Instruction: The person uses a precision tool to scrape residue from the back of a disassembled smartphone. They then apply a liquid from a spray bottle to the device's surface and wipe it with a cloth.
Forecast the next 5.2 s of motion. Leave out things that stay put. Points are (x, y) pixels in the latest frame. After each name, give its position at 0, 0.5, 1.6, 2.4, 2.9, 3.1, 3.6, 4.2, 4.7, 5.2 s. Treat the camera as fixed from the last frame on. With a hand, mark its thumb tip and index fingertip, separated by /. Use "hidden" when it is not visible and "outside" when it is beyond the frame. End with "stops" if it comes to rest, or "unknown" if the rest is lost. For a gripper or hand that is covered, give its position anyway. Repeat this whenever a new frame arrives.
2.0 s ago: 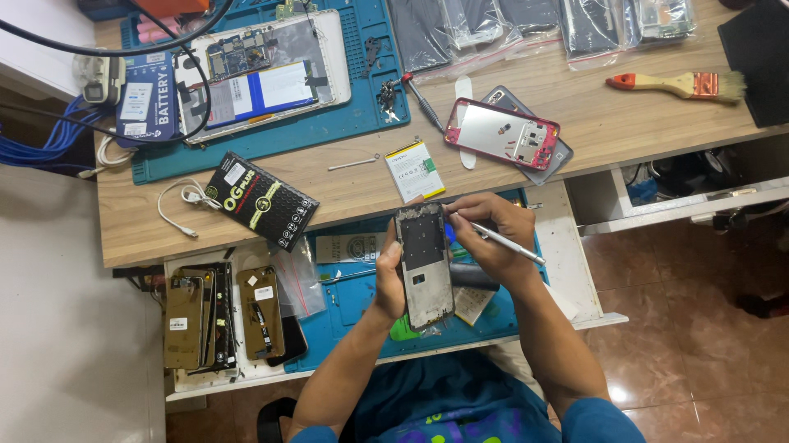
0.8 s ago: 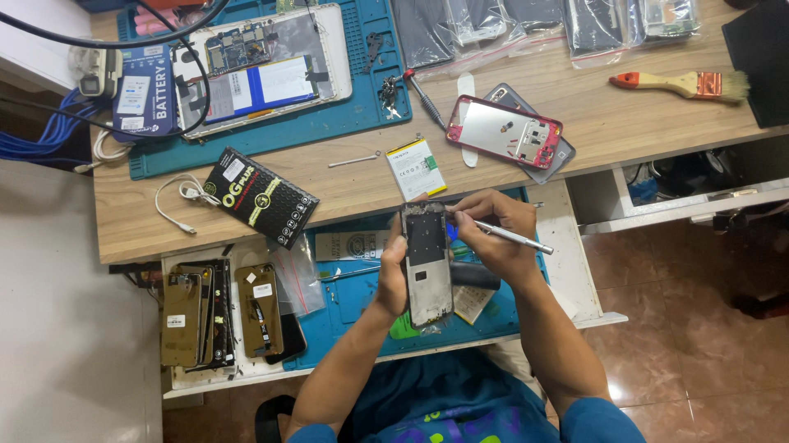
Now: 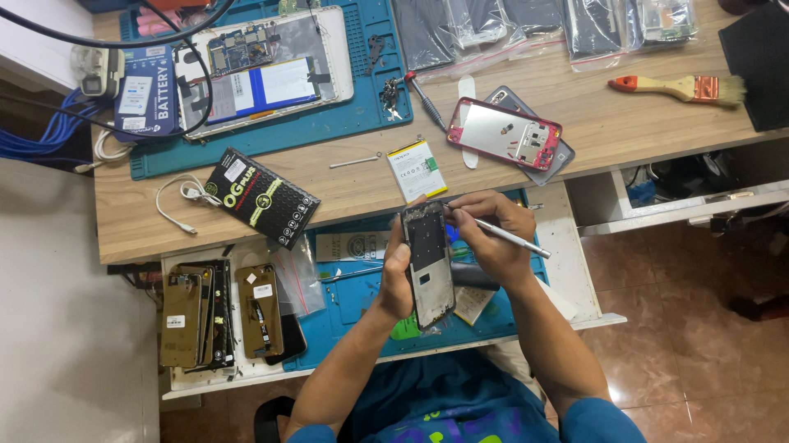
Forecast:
gray and black phone frame: (428, 266) (429, 266) (416, 261) (412, 262) (415, 263) (417, 263) (418, 266) (422, 267) (426, 266) (415, 258)
left hand: (408, 247)/(426, 194) (406, 248)/(424, 197) (385, 234)/(414, 193) (383, 233)/(425, 195) (383, 233)/(424, 193) (384, 234)/(424, 193) (384, 238)/(418, 193) (395, 247)/(421, 195) (401, 248)/(425, 197) (382, 232)/(413, 191)

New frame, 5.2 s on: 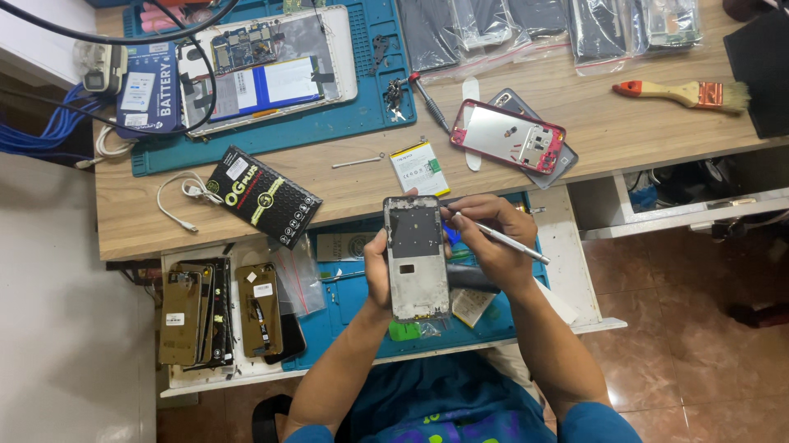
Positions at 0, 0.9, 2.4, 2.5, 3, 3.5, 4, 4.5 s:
gray and black phone frame: (417, 258) (428, 265) (429, 269) (430, 270) (426, 271) (426, 271) (374, 249) (294, 243)
silver precision knife: (502, 237) (486, 252) (480, 253) (481, 253) (475, 255) (475, 255) (510, 231) (413, 286)
left hand: (385, 232)/(415, 191) (386, 247)/(407, 196) (390, 248)/(416, 205) (393, 249)/(419, 206) (393, 255)/(420, 208) (389, 253)/(417, 206) (324, 232)/(347, 185) (236, 242)/(271, 206)
right hand: (450, 217)/(459, 216) (438, 222)/(448, 221) (438, 219)/(442, 224) (440, 219)/(445, 226) (434, 221)/(440, 224) (434, 223)/(441, 224) (474, 200)/(488, 196) (441, 299)/(443, 294)

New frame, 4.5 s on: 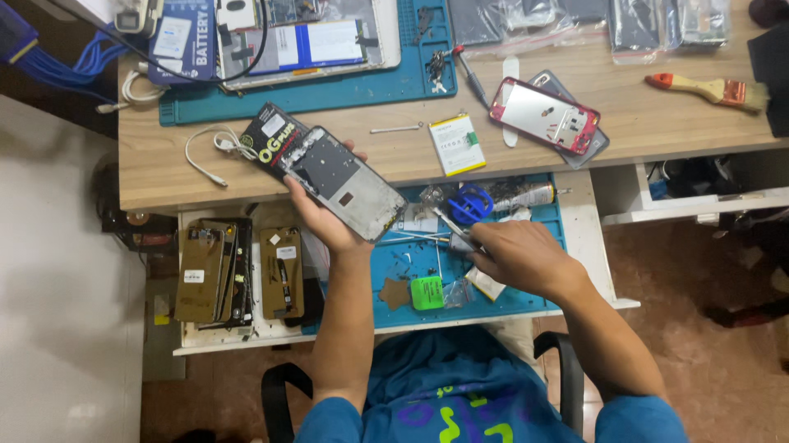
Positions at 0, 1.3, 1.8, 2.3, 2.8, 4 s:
gray and black phone frame: (343, 183) (324, 156) (342, 154) (344, 119) (337, 116) (314, 136)
silver precision knife: (461, 233) (386, 123) (384, 132) stops
glass pump bottle with metal top: hidden hidden outside outside outside (407, 102)
left hand: (287, 175)/(323, 143) (270, 157)/(303, 122) (283, 141)/(326, 112) (289, 105)/(325, 72) (281, 105)/(312, 71) (254, 126)/(292, 93)
right hand: (482, 251)/(484, 247) (412, 143)/(415, 133) (406, 96)/(402, 88) outside outside (405, 116)/(418, 77)

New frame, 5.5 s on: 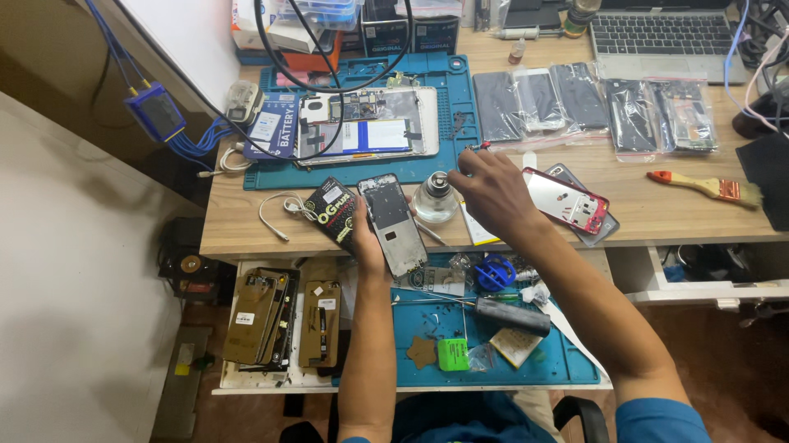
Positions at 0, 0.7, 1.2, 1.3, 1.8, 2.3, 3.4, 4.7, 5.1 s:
gray and black phone frame: (392, 225) (401, 244) (411, 252) (412, 254) (428, 269) (434, 268) (416, 260) stops
left hand: (359, 195)/(396, 193) (366, 212)/(405, 210) (381, 221)/(420, 218) (384, 224)/(424, 221) (404, 228)/(435, 214) (411, 229)/(440, 214) (386, 226)/(411, 207) (383, 226)/(409, 203) (379, 225)/(401, 203)
right hand: (469, 178)/(457, 181) (468, 182)/(458, 182) (466, 176)/(456, 175) (463, 174)/(456, 176) (477, 222)/(469, 227) (471, 237)/(462, 239) (461, 174)/(460, 176) (461, 172)/(456, 177) (451, 171)/(455, 175)

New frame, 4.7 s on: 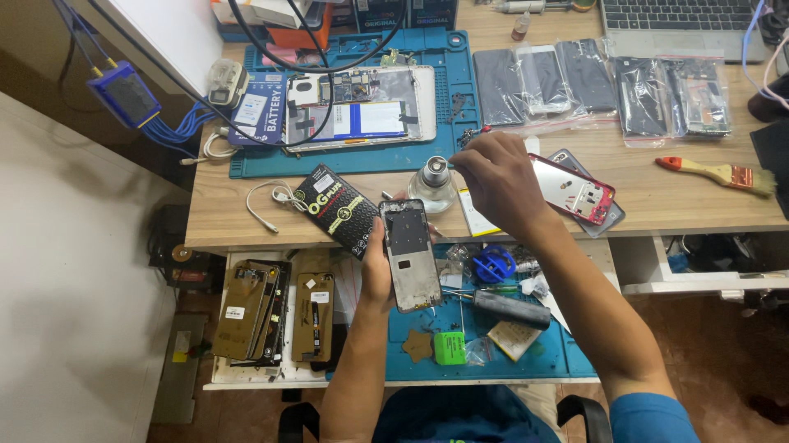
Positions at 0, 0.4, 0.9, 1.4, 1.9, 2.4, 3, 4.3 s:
gray and black phone frame: (411, 255) (406, 252) (403, 251) (403, 249) (399, 247) (395, 246) (396, 246) (373, 242)
thin white cotton swab: hidden hidden (424, 223) (428, 244) hidden hidden (428, 249) hidden
left hand: (378, 218)/(405, 193) (373, 217)/(397, 192) (367, 214)/(398, 194) (366, 216)/(389, 191) (360, 217)/(381, 191) (352, 216)/(373, 188) (357, 218)/(376, 191) (321, 235)/(331, 197)
right hand: (461, 161)/(455, 166) (451, 159)/(454, 163) (436, 216)/(436, 223) (446, 240)/(438, 244) (461, 162)/(456, 164) (454, 175)/(450, 181) (442, 244)/(438, 248) (454, 160)/(451, 163)

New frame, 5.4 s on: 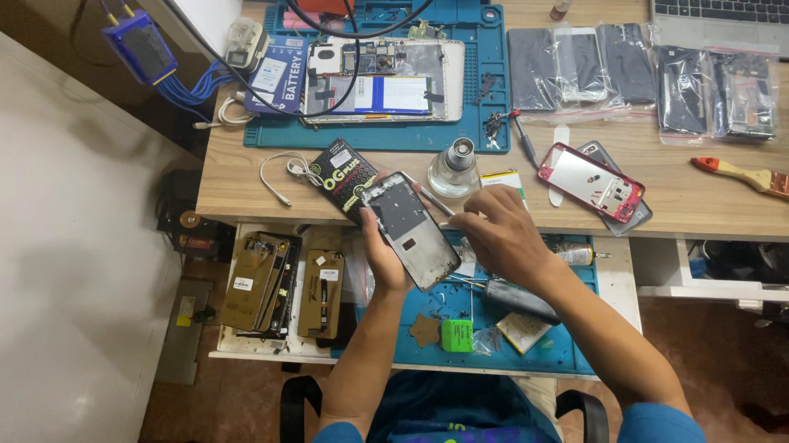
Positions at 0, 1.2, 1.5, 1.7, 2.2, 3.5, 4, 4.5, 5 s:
gray and black phone frame: (411, 230) (435, 247) (438, 249) (436, 251) (430, 248) (416, 234) (395, 230) (380, 226) (373, 224)
thin white cotton swab: (444, 225) (454, 187) (455, 187) (459, 189) (478, 163) (449, 241) (452, 266) (488, 172) hidden
left hand: (364, 205)/(385, 171) (401, 204)/(436, 179) (405, 204)/(442, 183) (407, 199)/(451, 187) (400, 205)/(442, 184) (381, 201)/(406, 174) (344, 216)/(371, 178) (337, 224)/(342, 189) (328, 228)/(353, 185)
right hand: (463, 219)/(454, 226) (472, 187)/(470, 192) (473, 187)/(470, 192) (478, 183)/(471, 190) (495, 160)/(485, 164) (464, 234)/(456, 242) (470, 264)/(462, 264) (505, 170)/(495, 168) (483, 143)/(478, 146)

